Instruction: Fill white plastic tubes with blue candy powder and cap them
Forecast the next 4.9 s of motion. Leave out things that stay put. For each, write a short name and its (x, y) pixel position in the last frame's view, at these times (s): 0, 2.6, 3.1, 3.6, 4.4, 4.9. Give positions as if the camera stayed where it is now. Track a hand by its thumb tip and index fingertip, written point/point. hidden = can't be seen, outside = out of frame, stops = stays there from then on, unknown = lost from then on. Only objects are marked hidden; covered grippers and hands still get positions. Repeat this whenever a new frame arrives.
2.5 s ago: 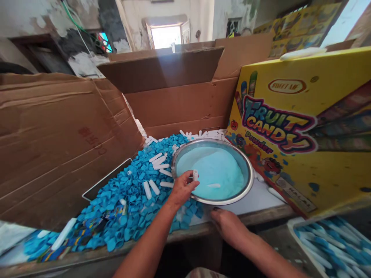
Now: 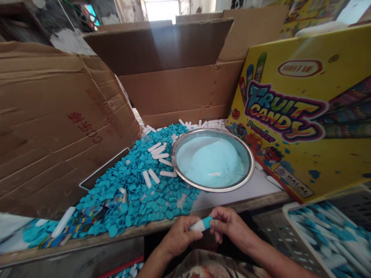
white plastic tube: (198, 226) hidden outside outside hidden hidden
blue plastic cap: (208, 222) hidden outside hidden hidden hidden
white tube with blue collar: hidden hidden outside (229, 266) (173, 244) (135, 238)

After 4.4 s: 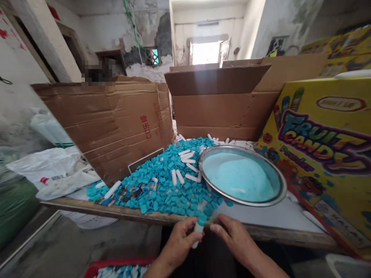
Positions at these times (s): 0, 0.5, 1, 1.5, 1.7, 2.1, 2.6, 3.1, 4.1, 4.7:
white tube with blue collar: (198, 230) (166, 215) (158, 216) (159, 221) (161, 219) (162, 220) (159, 221) (166, 220) (169, 222) (182, 227)
blue plastic cap: hidden hidden hidden hidden hidden hidden hidden (182, 198) (187, 202) (192, 213)
left hand: (205, 233)/(206, 230) (170, 212)/(170, 208) (162, 214)/(163, 211) (163, 218)/(164, 216) (165, 217)/(166, 216) (166, 218)/(167, 217) (163, 219)/(164, 219) (170, 220)/(171, 219) (172, 222)/(174, 220) (187, 228)/(192, 224)
right hand: (212, 225)/(213, 230) (188, 188)/(184, 187) (187, 191)/(183, 192) (177, 196)/(176, 194) (178, 195)/(177, 195) (186, 190)/(184, 189) (180, 198)/(179, 202) (184, 199)/(181, 197) (186, 204)/(187, 201) (189, 217)/(190, 223)

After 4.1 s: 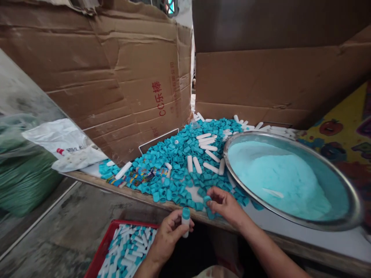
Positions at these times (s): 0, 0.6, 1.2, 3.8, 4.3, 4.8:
white tube with blue collar: (185, 222) (202, 232) (223, 257) hidden hidden hidden
blue plastic cap: (208, 201) (218, 222) (235, 257) hidden hidden hidden
white plastic tube: (211, 168) (211, 168) (211, 168) (211, 168) (217, 170) (220, 190)
left hand: (191, 224)/(191, 219) (209, 237)/(214, 229) (227, 267)/(224, 269) (252, 248)/(255, 243) (213, 170)/(220, 169) (230, 196)/(227, 196)
right hand: (207, 203)/(208, 199) (215, 229)/(215, 232) (233, 260)/(248, 277) unknown

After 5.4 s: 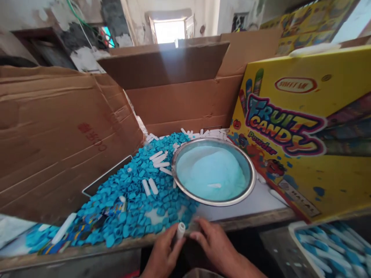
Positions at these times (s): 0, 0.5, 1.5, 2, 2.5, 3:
white plastic tube: (180, 232) (160, 236) (174, 228) (178, 237) (169, 245) (176, 236)
blue plastic collar cap: hidden hidden (193, 218) (194, 221) (185, 229) (197, 228)
left hand: (182, 238)/(184, 228) (169, 237)/(170, 233) (179, 227)/(181, 219) (184, 237)/(189, 229) (179, 247)/(183, 241) (185, 242)/(185, 241)
right hand: (198, 231)/(194, 226) (194, 214)/(190, 211) (193, 221)/(192, 218) (193, 221)/(191, 216) (185, 228)/(188, 228) (194, 230)/(196, 232)

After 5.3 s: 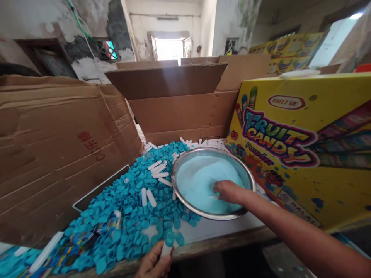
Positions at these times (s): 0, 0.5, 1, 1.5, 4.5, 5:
white plastic tube: hidden (180, 242) outside (181, 257) hidden hidden
blue plastic collar cap: hidden (185, 232) (208, 238) hidden hidden hidden
small white scoop: (214, 194) (214, 194) (214, 194) (214, 194) (202, 200) (210, 195)
right hand: (221, 196)/(216, 196) (185, 239)/(185, 240) (205, 242)/(207, 250) (195, 249)/(188, 235) (210, 202)/(206, 205) (218, 196)/(212, 197)

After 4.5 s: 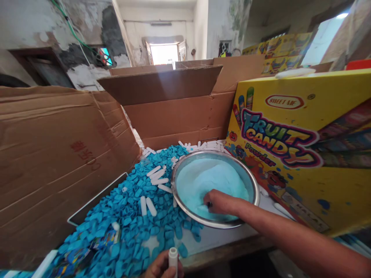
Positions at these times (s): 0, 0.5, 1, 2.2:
white plastic tube: hidden hidden (190, 231) (207, 198)
small white scoop: (203, 206) (211, 201) (217, 196) (213, 179)
right hand: (212, 209)/(207, 212) (219, 202)/(213, 203) (224, 198)/(216, 196) (220, 174)/(214, 181)

